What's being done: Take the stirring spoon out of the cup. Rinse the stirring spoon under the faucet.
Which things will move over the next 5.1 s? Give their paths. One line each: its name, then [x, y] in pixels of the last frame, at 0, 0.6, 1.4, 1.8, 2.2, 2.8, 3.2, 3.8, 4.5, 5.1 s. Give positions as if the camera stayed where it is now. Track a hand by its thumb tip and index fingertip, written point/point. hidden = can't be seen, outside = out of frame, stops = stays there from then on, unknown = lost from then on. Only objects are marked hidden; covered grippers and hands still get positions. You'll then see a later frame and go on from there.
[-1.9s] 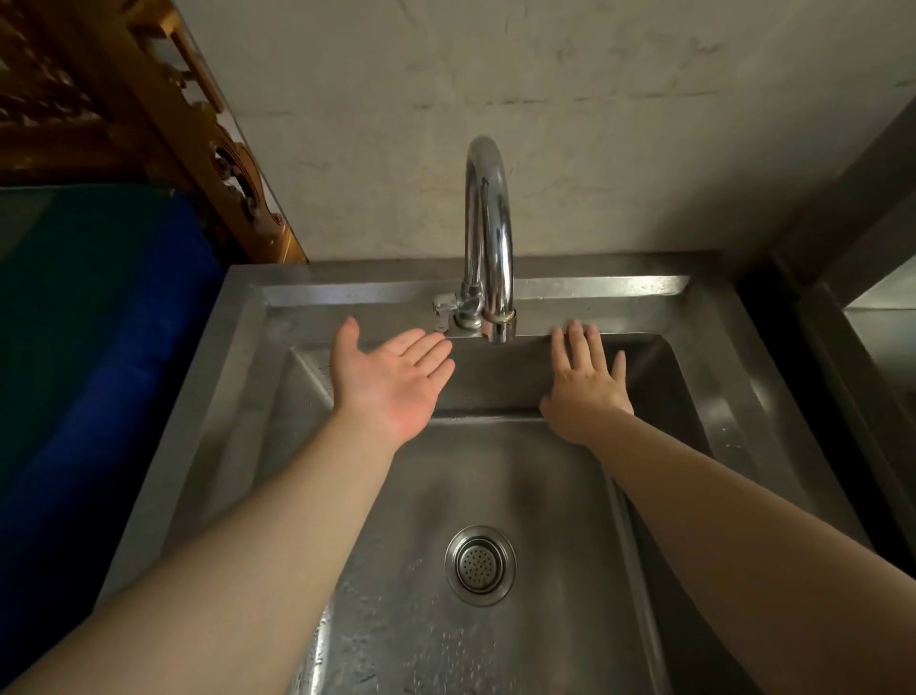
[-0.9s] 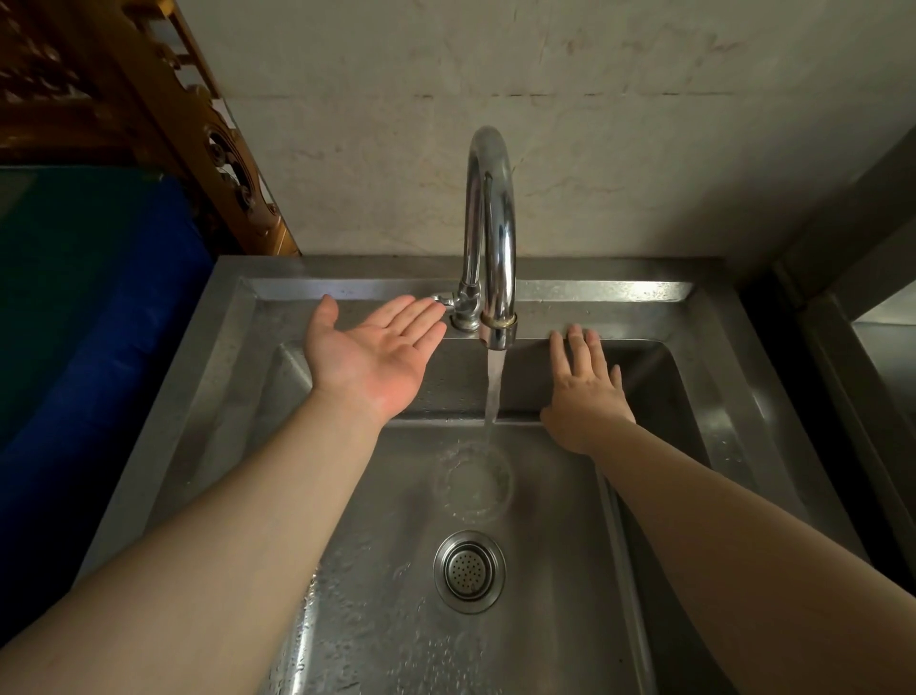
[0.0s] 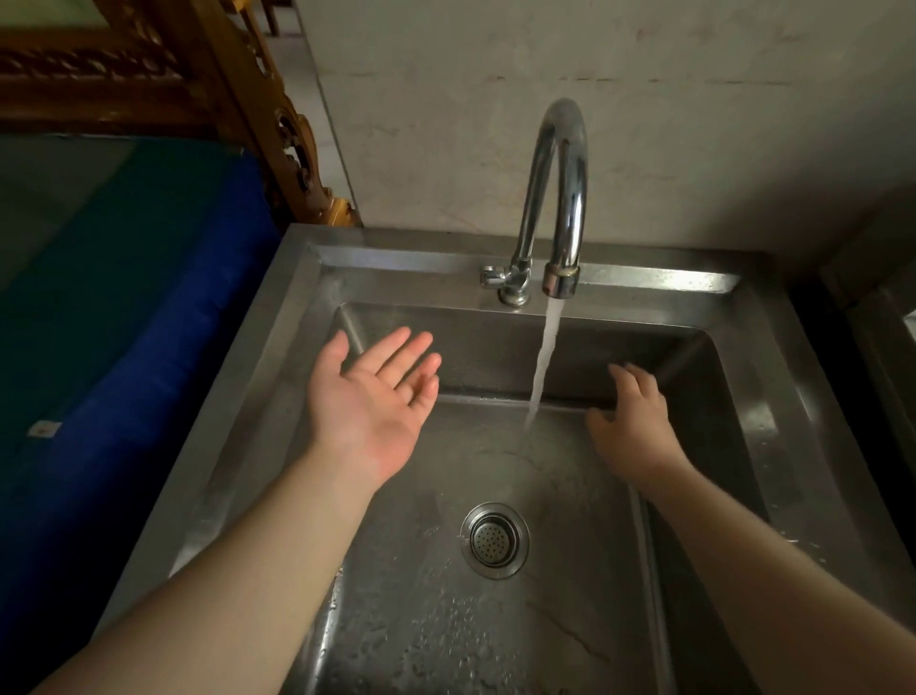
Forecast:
twisted metal stirring spoon with fork end: hidden hidden outside outside outside outside outside [89, 569] [655, 453] [585, 444]
left hand: [349, 334]/[413, 334] outside outside outside outside outside outside outside [526, 382]/[534, 368] [552, 359]/[567, 359]
right hand: [593, 412]/[616, 363] [82, 562]/[61, 540] outside outside outside outside outside [209, 507]/[143, 557] [689, 473]/[683, 471] [599, 440]/[587, 446]

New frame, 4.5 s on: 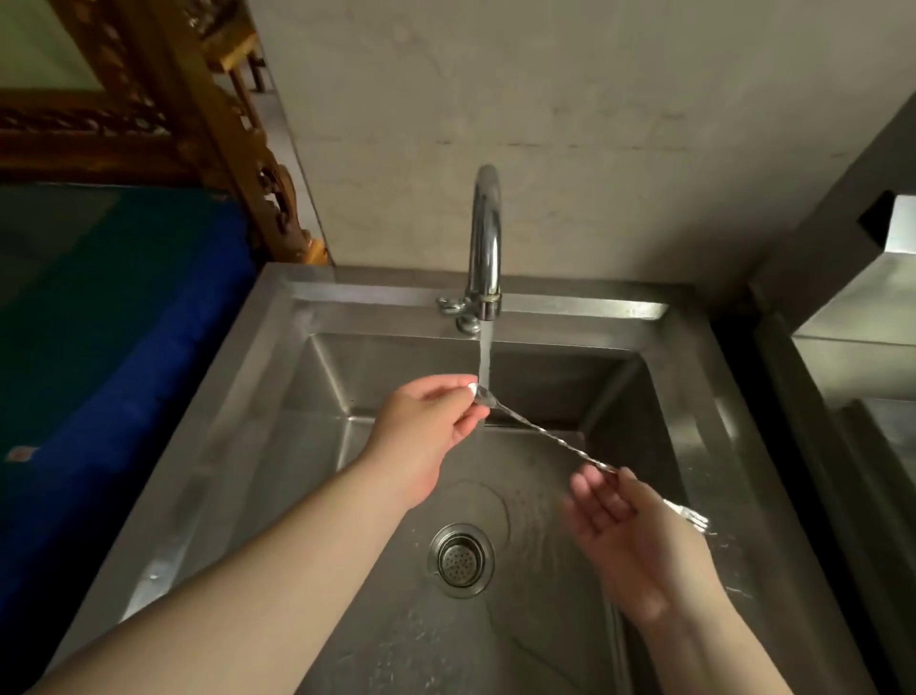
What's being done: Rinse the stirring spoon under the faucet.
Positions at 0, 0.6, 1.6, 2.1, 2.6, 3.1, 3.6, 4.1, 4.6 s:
twisted metal stirring spoon with fork end: [580, 453] [525, 442] [491, 396] [485, 393] [467, 363] [452, 404] [467, 424] [487, 429] [494, 437]
left hand: [468, 394]/[476, 382] [490, 373]/[501, 372] [477, 357]/[480, 372] [433, 334]/[433, 335] [397, 356]/[397, 358] [437, 441]/[441, 441] [473, 464]/[484, 467] [493, 470]/[503, 476] [460, 409]/[463, 410]
right hand: [612, 470]/[604, 468] [536, 445]/[526, 451] [490, 395]/[474, 411] [509, 404]/[495, 415] [557, 407]/[559, 404] [498, 368]/[490, 368] [472, 376]/[468, 369] [489, 379]/[487, 376] [525, 438]/[524, 432]

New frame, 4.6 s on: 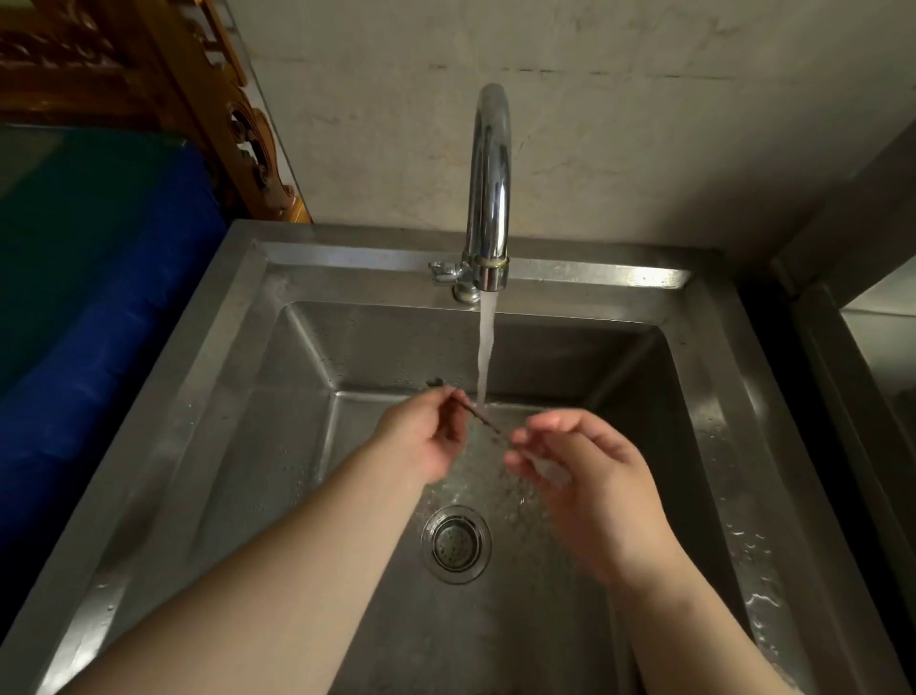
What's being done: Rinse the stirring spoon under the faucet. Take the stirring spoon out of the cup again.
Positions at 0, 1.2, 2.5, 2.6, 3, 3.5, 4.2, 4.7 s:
twisted metal stirring spoon with fork end: [494, 427] [499, 520] [499, 533] stops
left hand: [455, 391]/[458, 392] [326, 424]/[296, 385] [321, 422]/[306, 391] [301, 416]/[288, 379] outside unknown
right hand: [533, 432]/[531, 427] [516, 547]/[509, 551] [505, 546]/[501, 554] [481, 534]/[476, 543] [192, 516]/[192, 511] outside outside outside

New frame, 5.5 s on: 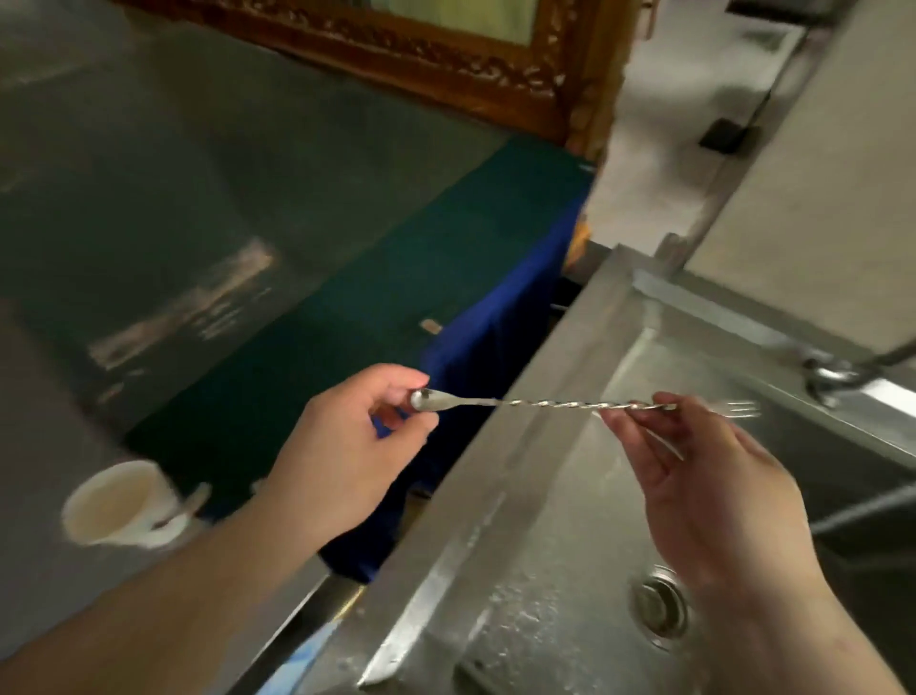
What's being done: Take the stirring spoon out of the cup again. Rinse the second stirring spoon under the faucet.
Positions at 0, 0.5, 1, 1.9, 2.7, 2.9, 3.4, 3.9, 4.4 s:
twisted metal stirring spoon with fork end: [584, 406] outside outside outside outside [905, 490] [849, 508] [898, 534] [843, 599]
left hand: [427, 424]/[431, 395] [813, 498]/[826, 475] [902, 497]/[905, 472] outside [898, 425]/[910, 430] [834, 405]/[848, 415] [771, 534]/[783, 541] [810, 536]/[817, 530] [836, 519]/[824, 480]
right hand: [677, 405]/[649, 399] outside outside outside/[905, 482] outside/[914, 563] outside outside outside [842, 632]/[835, 629]

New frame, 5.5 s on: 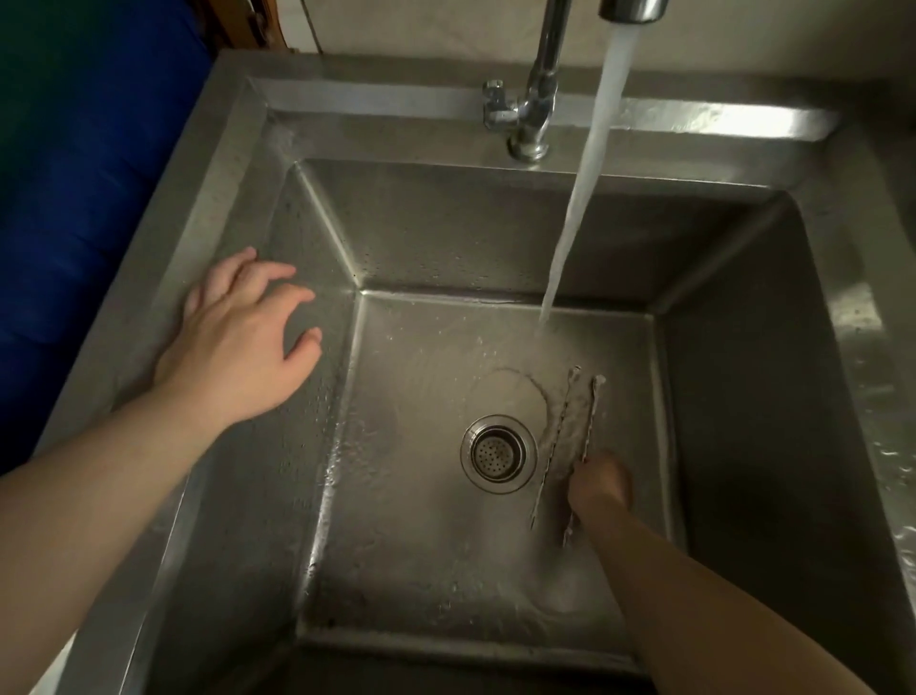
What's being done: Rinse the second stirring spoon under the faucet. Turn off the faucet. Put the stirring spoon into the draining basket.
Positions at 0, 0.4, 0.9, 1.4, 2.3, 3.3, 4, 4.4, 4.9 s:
twisted metal stirring spoon with fork end: [554, 447] [554, 447] [554, 447] [554, 447] [554, 447] [554, 447] [546, 445] [525, 423] [486, 344]
twisted metal stirring spoon with fork end: [584, 457] [577, 455] [572, 467] [572, 467] [572, 467] [572, 467] [578, 461] [588, 433] [898, 424]
left hand: [316, 335]/[306, 301] [316, 336]/[307, 308] [316, 337]/[308, 314] [316, 334]/[304, 292] [320, 334]/[305, 278] [536, 452]/[524, 440] [528, 471]/[526, 471] [515, 468]/[511, 471] [488, 450]/[449, 482]
right hand: [593, 458]/[583, 454] [580, 469]/[587, 466] [575, 455]/[571, 462] [405, 261]/[410, 185] [474, 216]/[472, 135] [584, 417]/[585, 412] [580, 482]/[576, 491] [574, 469]/[575, 480] [696, 465]/[704, 492]

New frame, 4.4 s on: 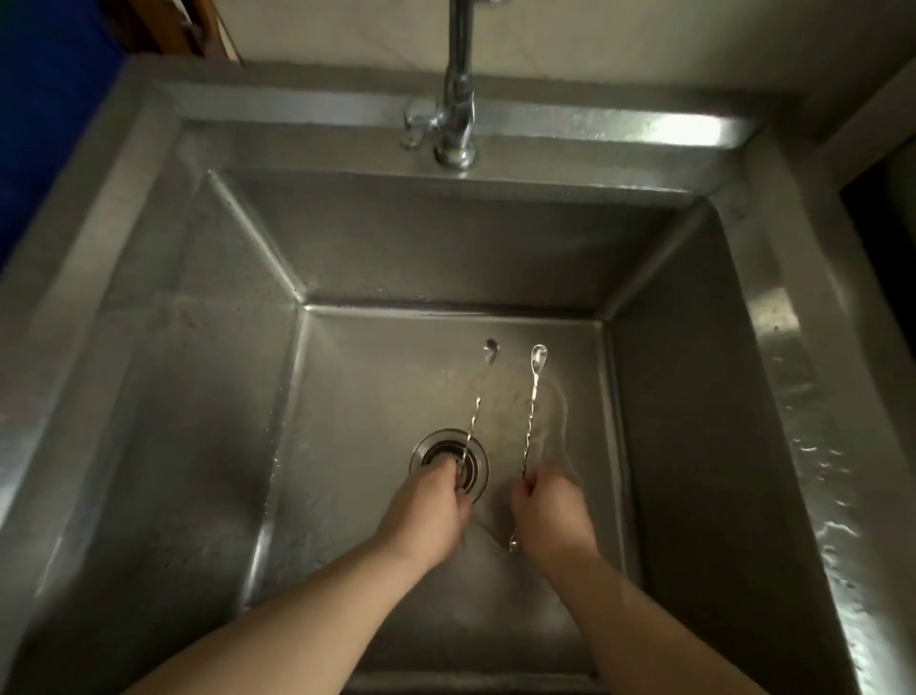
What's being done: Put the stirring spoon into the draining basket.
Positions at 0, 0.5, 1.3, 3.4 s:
twisted metal stirring spoon with fork end: [469, 437] [359, 355] hidden outside
twisted metal stirring spoon with fork end: [528, 444] [717, 422] hidden hidden
left hand: [459, 485]/[455, 487] [371, 470]/[315, 510] unknown
right hand: [520, 482]/[522, 493] [589, 475]/[601, 503] unknown

